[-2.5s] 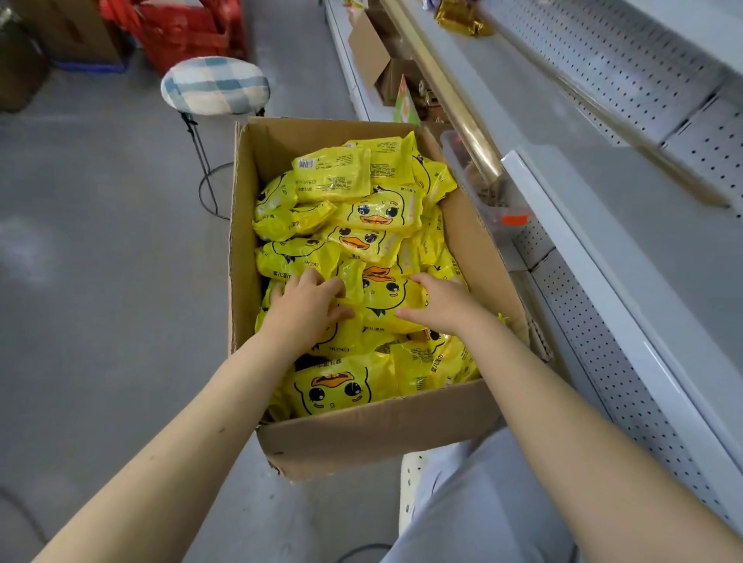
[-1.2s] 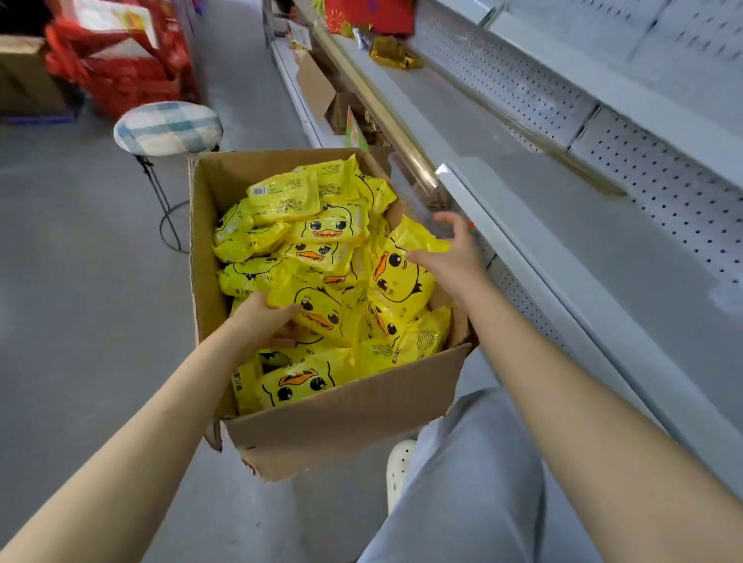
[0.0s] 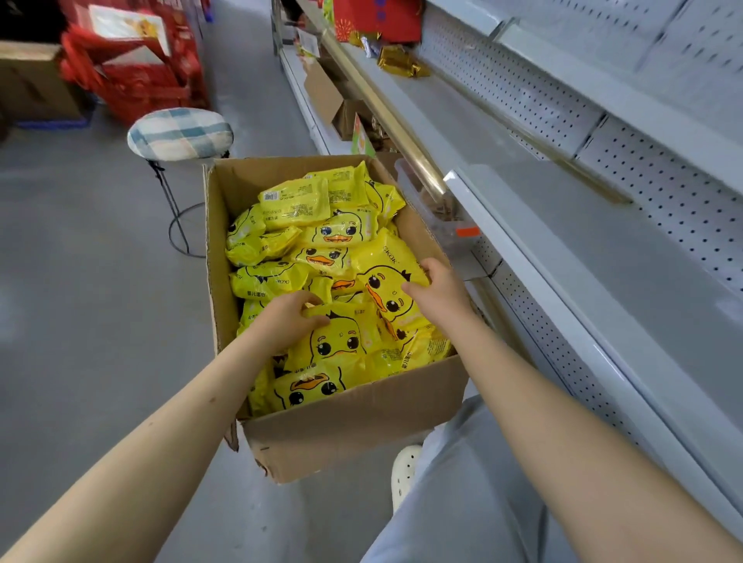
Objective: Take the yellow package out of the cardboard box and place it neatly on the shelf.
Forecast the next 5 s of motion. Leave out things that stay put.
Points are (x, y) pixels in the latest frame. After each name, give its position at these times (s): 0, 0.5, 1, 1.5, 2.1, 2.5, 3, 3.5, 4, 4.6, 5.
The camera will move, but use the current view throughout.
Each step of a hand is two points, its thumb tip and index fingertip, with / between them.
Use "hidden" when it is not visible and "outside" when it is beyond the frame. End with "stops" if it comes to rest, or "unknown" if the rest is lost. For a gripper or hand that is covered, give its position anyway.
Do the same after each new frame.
yellow duck package: (389, 279) (536, 204) outside hidden hidden hidden hidden hidden hidden hidden hidden
yellow duck package: (331, 337) (418, 251) outside hidden hidden hidden hidden hidden hidden hidden hidden
left hand: (329, 317)/(318, 303) (403, 224)/(401, 207) outside unknown
right hand: (402, 282)/(414, 263) (559, 197)/(576, 166) outside unknown

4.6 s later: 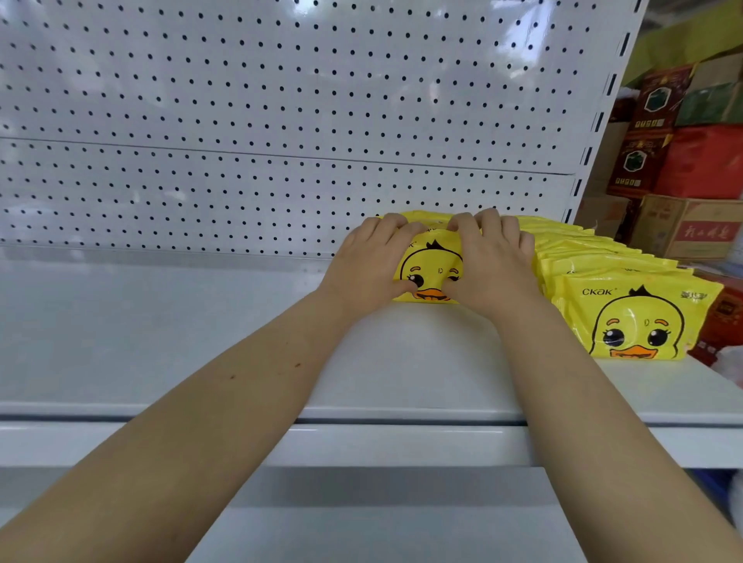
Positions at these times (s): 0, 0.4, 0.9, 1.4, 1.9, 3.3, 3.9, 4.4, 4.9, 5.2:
left hand: (415, 287)/(419, 224) (399, 294)/(398, 258) (339, 250)/(336, 205) outside unknown
right hand: (449, 281)/(452, 226) (442, 284)/(442, 238) (395, 266)/(400, 214) (88, 273)/(82, 211) outside outside outside unknown

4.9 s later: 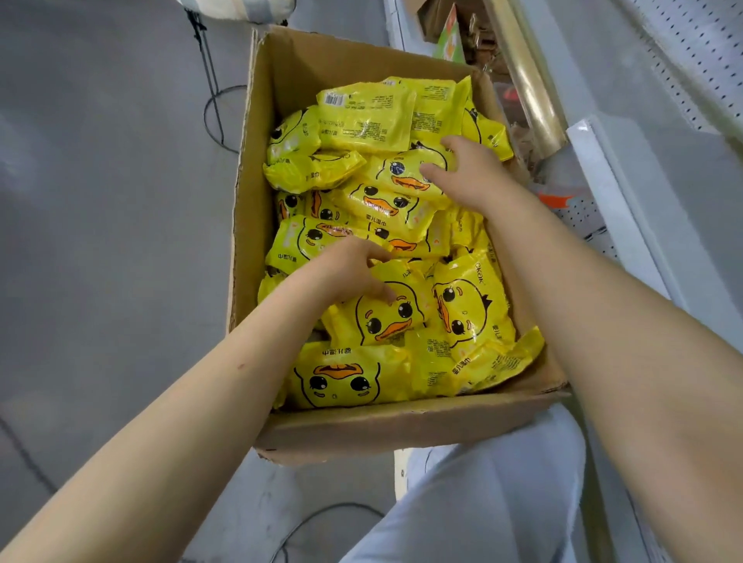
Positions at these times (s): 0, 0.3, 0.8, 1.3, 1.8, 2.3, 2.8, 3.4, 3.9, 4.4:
yellow duck package: (381, 308) (379, 307) (387, 307) (483, 292) hidden hidden hidden hidden hidden hidden
yellow duck package: (414, 172) (414, 186) (454, 217) (686, 282) hidden hidden hidden hidden hidden hidden
left hand: (399, 297)/(394, 249) (399, 295)/(389, 252) (404, 292)/(373, 259) (514, 285)/(492, 226) unknown
right hand: (420, 164)/(444, 135) (405, 181)/(440, 149) (446, 212)/(475, 187) (656, 281)/(675, 260) unknown

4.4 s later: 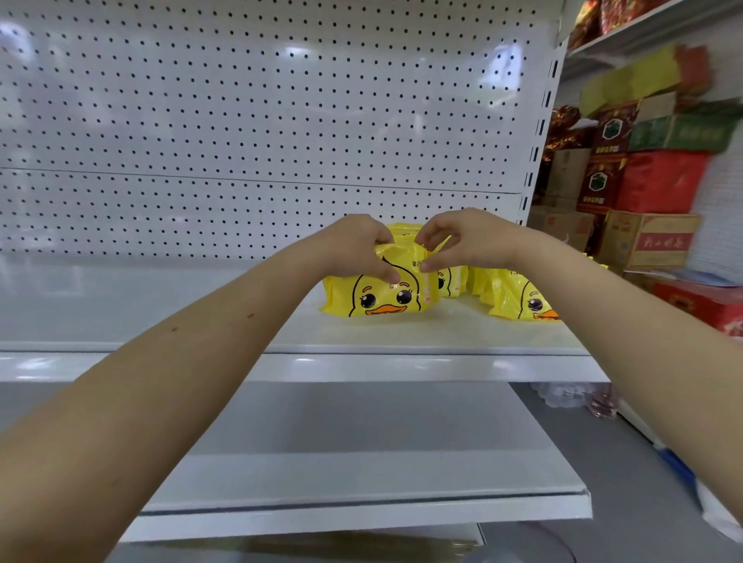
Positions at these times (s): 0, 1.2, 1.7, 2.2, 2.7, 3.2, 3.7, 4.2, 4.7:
yellow duck package: (381, 284) (418, 278) (422, 274) (420, 275) (421, 276) (421, 276) (421, 276) hidden hidden
left hand: (404, 276)/(394, 248) (419, 279)/(416, 244) (401, 286)/(406, 236) (395, 297)/(402, 248) (371, 279)/(369, 231) (289, 258)/(284, 220) outside outside unknown
right hand: (417, 270)/(413, 246) (445, 282)/(438, 251) (448, 270)/(439, 236) (436, 293)/(422, 239) (421, 285)/(414, 236) (347, 256)/(343, 230) (78, 302)/(61, 271) outside outside

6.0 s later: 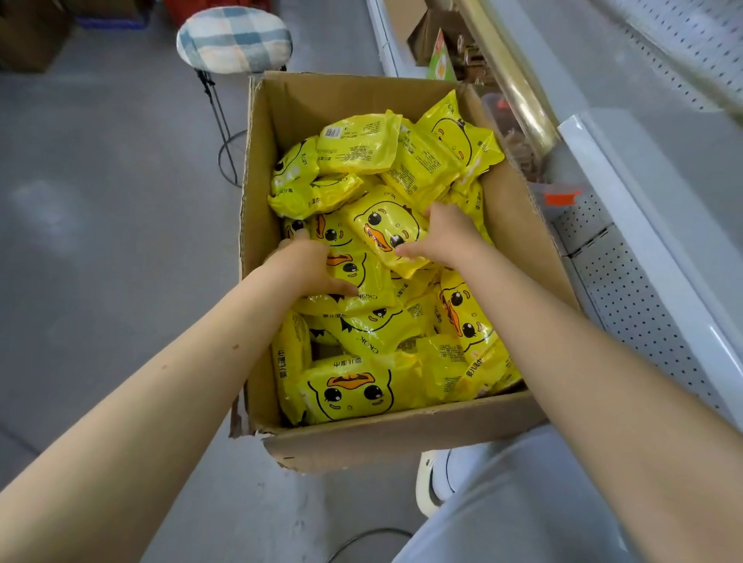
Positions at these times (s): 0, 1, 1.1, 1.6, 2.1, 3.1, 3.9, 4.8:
yellow duck package: (389, 230) (457, 296) (456, 299) (453, 310) (452, 312) (617, 266) hidden hidden
yellow duck package: (345, 276) (372, 301) (373, 301) (366, 304) (370, 317) (416, 271) hidden hidden
left hand: (357, 292)/(326, 258) (371, 295)/(371, 258) (373, 297)/(390, 252) (380, 317)/(363, 262) (386, 312)/(378, 273) (442, 262)/(432, 203) unknown
right hand: (394, 248)/(428, 215) (462, 312)/(483, 260) (461, 312)/(483, 261) (451, 305)/(469, 277) (456, 311)/(467, 276) (610, 264)/(613, 197) unknown

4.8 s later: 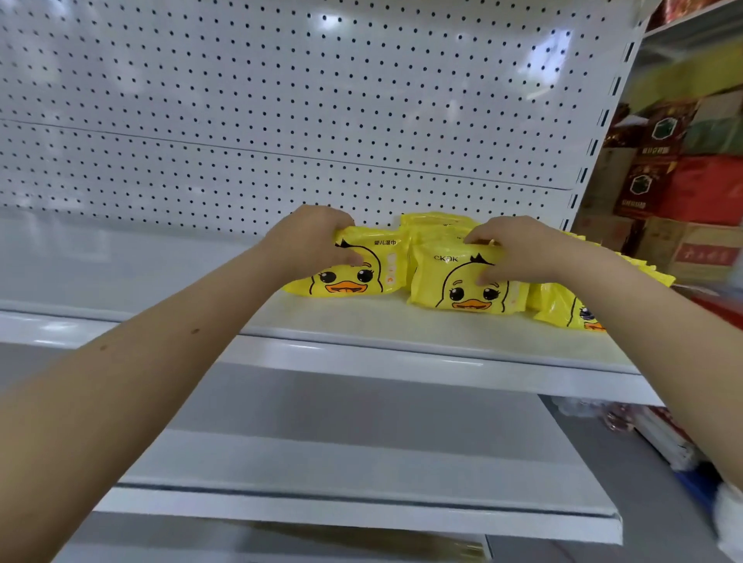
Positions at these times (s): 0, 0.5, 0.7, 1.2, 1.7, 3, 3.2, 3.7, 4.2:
yellow duck package: (469, 276) (467, 279) (471, 277) (524, 298) hidden hidden hidden hidden hidden
yellow duck package: (348, 263) (346, 263) (345, 262) (441, 296) (485, 296) (484, 294) (492, 292) (492, 292) hidden
left hand: (365, 258)/(344, 251) (357, 255)/(343, 242) (360, 254)/(341, 242) (454, 285)/(431, 262) (450, 289)/(466, 239) (425, 314)/(450, 238) (405, 303)/(419, 226) (252, 286)/(252, 209) outside
right hand: (473, 279)/(462, 237) (473, 280)/(450, 237) (469, 287)/(451, 234) (471, 278)/(467, 256) (516, 282)/(504, 252) (489, 308)/(494, 241) (480, 299)/(482, 236) (326, 267)/(326, 223) outside

